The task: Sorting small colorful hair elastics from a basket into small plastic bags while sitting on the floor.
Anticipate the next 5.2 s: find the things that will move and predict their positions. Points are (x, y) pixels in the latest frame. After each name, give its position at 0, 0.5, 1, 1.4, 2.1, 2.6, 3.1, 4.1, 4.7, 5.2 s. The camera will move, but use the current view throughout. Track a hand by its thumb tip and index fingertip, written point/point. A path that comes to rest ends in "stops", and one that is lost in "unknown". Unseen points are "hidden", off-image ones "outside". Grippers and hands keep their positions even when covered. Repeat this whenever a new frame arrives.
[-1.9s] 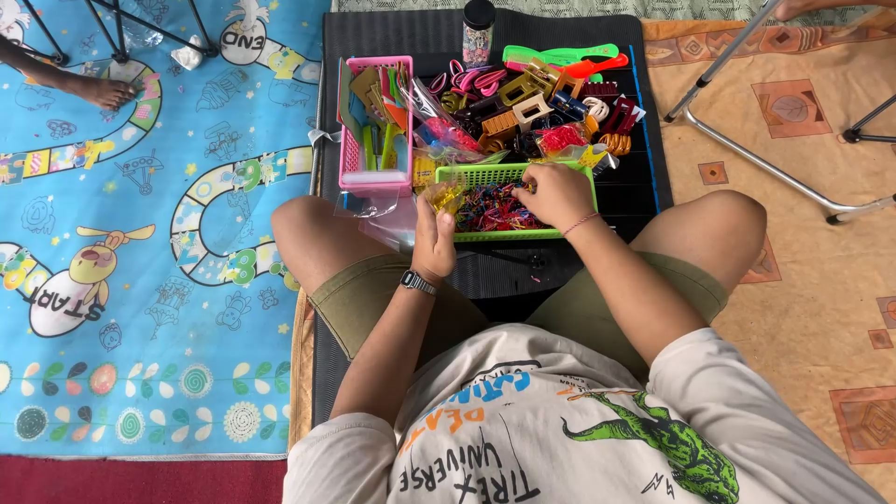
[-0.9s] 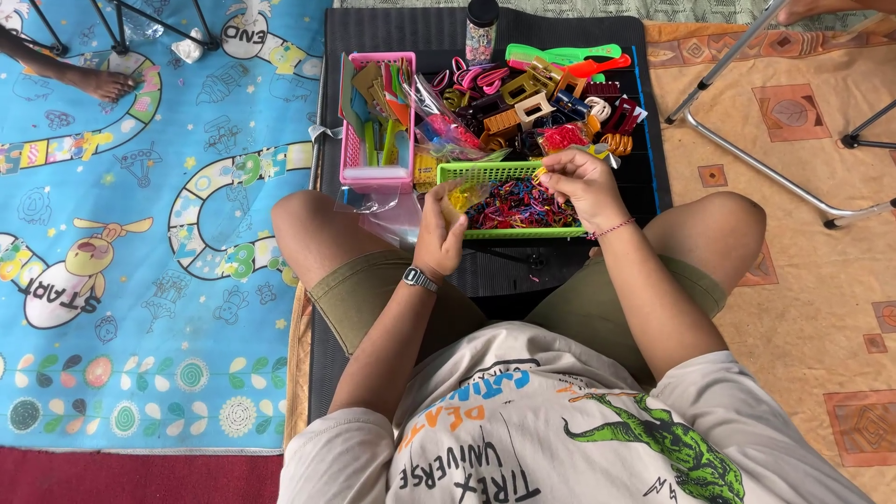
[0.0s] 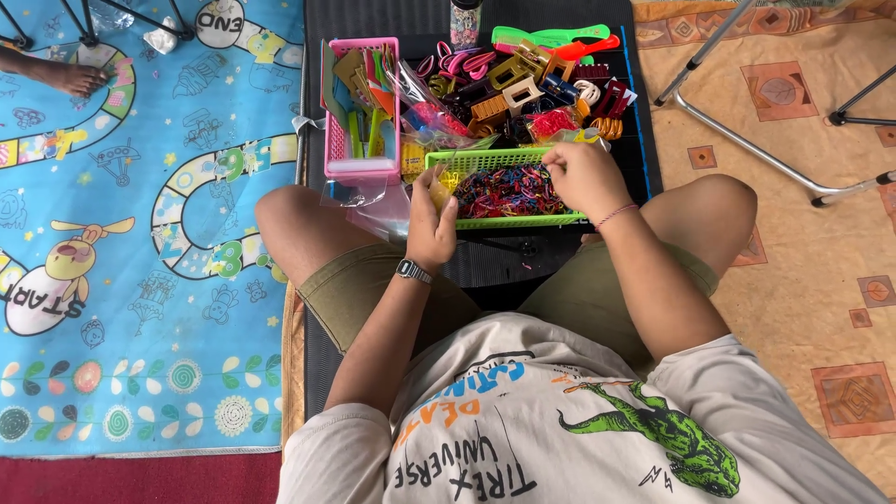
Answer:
small yellow hair elastic: hidden (524, 182) (530, 177) hidden hidden hidden hidden hidden hidden (525, 153)
left hand: (450, 196)/(437, 168) (452, 201)/(441, 172) (453, 202)/(442, 174) (454, 202)/(443, 173) (454, 203)/(442, 172) (452, 201)/(442, 171) (453, 203)/(442, 173) (455, 204)/(443, 174) (455, 203)/(443, 174) (466, 207)/(447, 176)
right hand: (555, 170)/(545, 166) (530, 187)/(525, 176) (535, 179)/(529, 171) (551, 181)/(543, 174) (528, 180)/(524, 175) (549, 186)/(537, 191) (536, 194)/(538, 185) (550, 185)/(547, 178) (547, 176)/(537, 169) (513, 160)/(508, 148)

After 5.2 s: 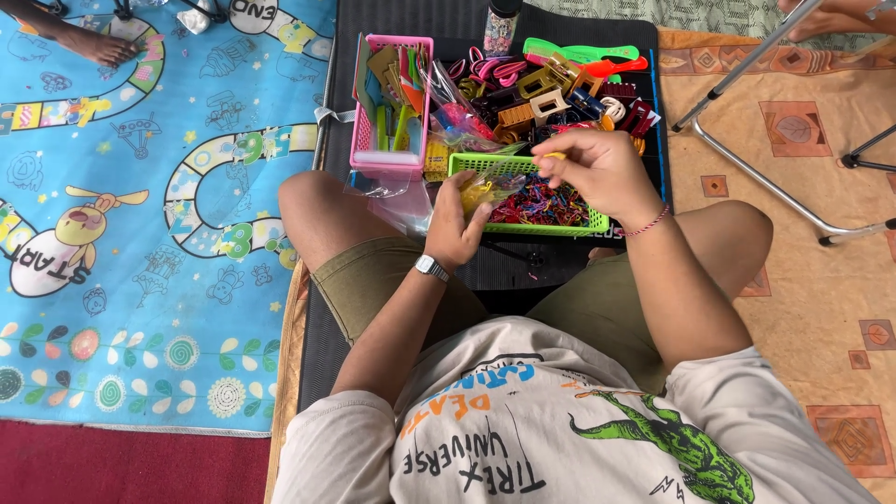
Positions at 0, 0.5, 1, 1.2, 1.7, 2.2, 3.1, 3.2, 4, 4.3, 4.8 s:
right hand: (541, 162)/(538, 150) (523, 153)/(494, 158) (564, 209)/(557, 202) (549, 191)/(539, 174) (554, 190)/(548, 186) (544, 194)/(541, 180) (559, 186)/(555, 177) (560, 188)/(556, 179) (531, 203)/(532, 200) (552, 193)/(545, 188) (567, 187)/(562, 181)

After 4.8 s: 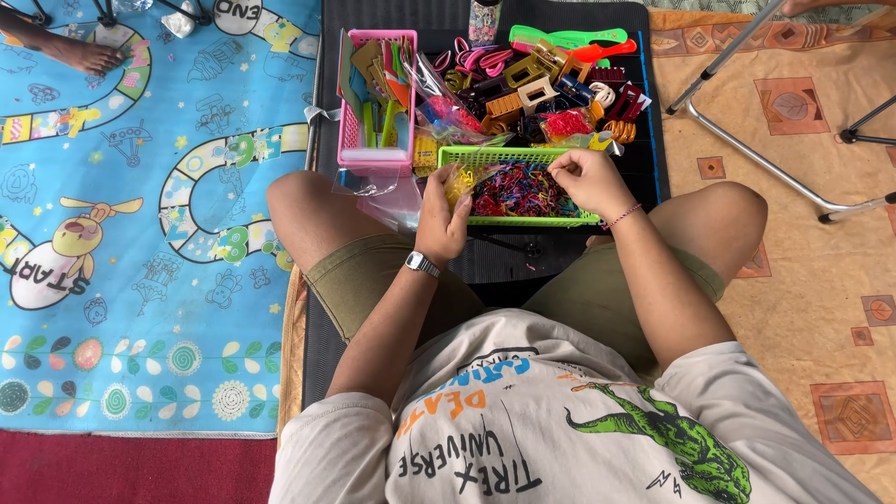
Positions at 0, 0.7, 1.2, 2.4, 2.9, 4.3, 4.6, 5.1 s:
clear bag of yellow elastics: (461, 182) (459, 181) (465, 181) (452, 180) (452, 181) (458, 184) (434, 159) (410, 120)
left hand: (466, 198)/(454, 167) (464, 195)/(452, 168) (471, 198)/(456, 167) (457, 192)/(445, 167) (458, 193)/(444, 167) (465, 197)/(451, 169) (390, 147)/(442, 129) (406, 95)/(418, 102)
right hand: (557, 176)/(552, 171) (552, 174)/(549, 170) (552, 155)/(550, 154) (544, 202)/(539, 198) (549, 186)/(545, 173) (483, 157)/(475, 153) (527, 170)/(524, 167) (575, 194)/(572, 188)

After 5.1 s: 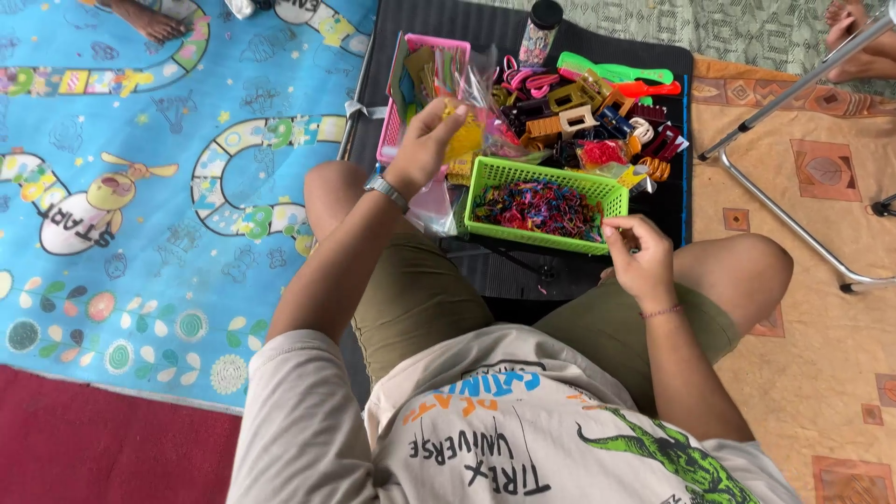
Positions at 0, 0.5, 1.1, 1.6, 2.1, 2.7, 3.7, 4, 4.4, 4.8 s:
clear bag of yellow elastics: (461, 133) (536, 128) (546, 149) stops
small clear plastic bag: hidden hidden hidden hidden hidden (424, 130) (525, 260) (523, 260) (522, 239) (522, 218)
left hand: (460, 109)/(469, 117) (540, 121)/(534, 125) (528, 157)/(535, 141) (431, 149)/(427, 136) (415, 135)/(419, 129) (428, 125)/(434, 116) (529, 225)/(519, 218) (522, 215)/(515, 213) (538, 228)/(525, 198) (532, 234)/(520, 228)
right hand: (606, 227)/(603, 221) (602, 239)/(601, 232) (601, 240)/(600, 233) (598, 238)/(595, 234) (601, 237)/(598, 234) (582, 236)/(582, 228) (550, 273)/(549, 267) (541, 274)/(540, 262) (552, 261)/(549, 254) (576, 260)/(594, 233)

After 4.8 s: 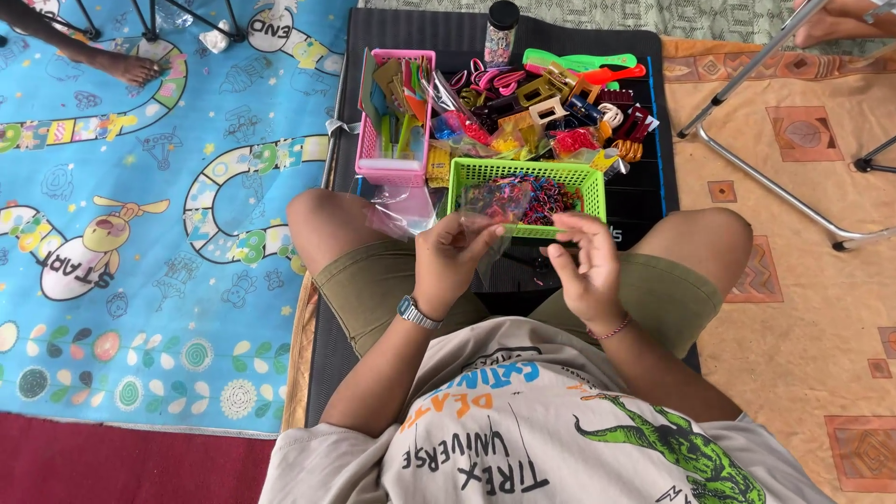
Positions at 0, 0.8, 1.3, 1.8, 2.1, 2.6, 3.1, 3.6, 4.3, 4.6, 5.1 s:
small clear plastic bag: (490, 213) (516, 273) (505, 260) (498, 293) (494, 285) (399, 199) (431, 180) (423, 179) (460, 189) (456, 188) (453, 182)
left hand: (502, 227)/(490, 223) (502, 278)/(504, 272) (468, 262)/(470, 258) (485, 292)/(488, 298) (486, 276)/(483, 283) (387, 192)/(400, 199) (426, 172)/(438, 172) (408, 173)/(421, 173) (448, 179)/(456, 180) (444, 180)/(455, 179) (434, 174)/(446, 168)
right hand: (548, 247)/(562, 218) (531, 283)/(526, 283) (569, 251)/(553, 234) (521, 307)/(503, 305) (526, 291)/(513, 277) (545, 204)/(534, 199) (520, 210)/(509, 202) (461, 222)/(457, 204) (539, 216)/(536, 196) (503, 207)/(493, 189) (541, 182)/(534, 181)

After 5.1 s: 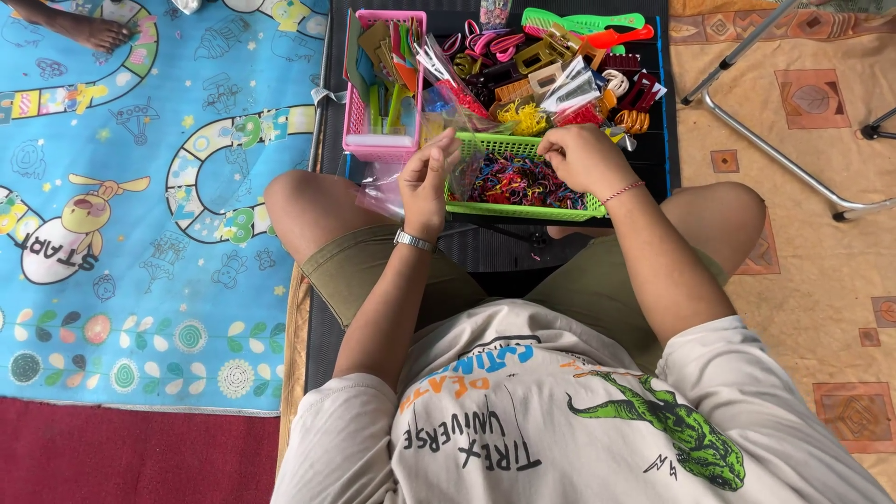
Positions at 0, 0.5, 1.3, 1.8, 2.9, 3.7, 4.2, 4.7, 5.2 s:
small clear plastic bag: (456, 157) (471, 145) (487, 145) (494, 154) (430, 151) (460, 154) (465, 152) (485, 145) (477, 146)
small dark hair elastic: hidden (534, 169) (550, 150) hidden hidden hidden hidden hidden hidden
small dark hair elastic: hidden hidden hidden hidden hidden (517, 155) (539, 144) (494, 109) hidden
left hand: (436, 149)/(448, 142) (460, 146)/(468, 133) (478, 155)/(483, 144) (487, 164)/(490, 151) (421, 157)/(429, 142) (443, 161)/(450, 149) (449, 162)/(455, 150) (483, 163)/(478, 148) (478, 163)/(475, 149)
right hand: (551, 156)/(543, 155) (542, 170)/(534, 163) (557, 152)/(547, 143) (534, 143)/(518, 131) (488, 166)/(479, 157) (531, 160)/(514, 150) (548, 135)/(534, 128) (508, 107)/(498, 97) (506, 116)/(489, 108)

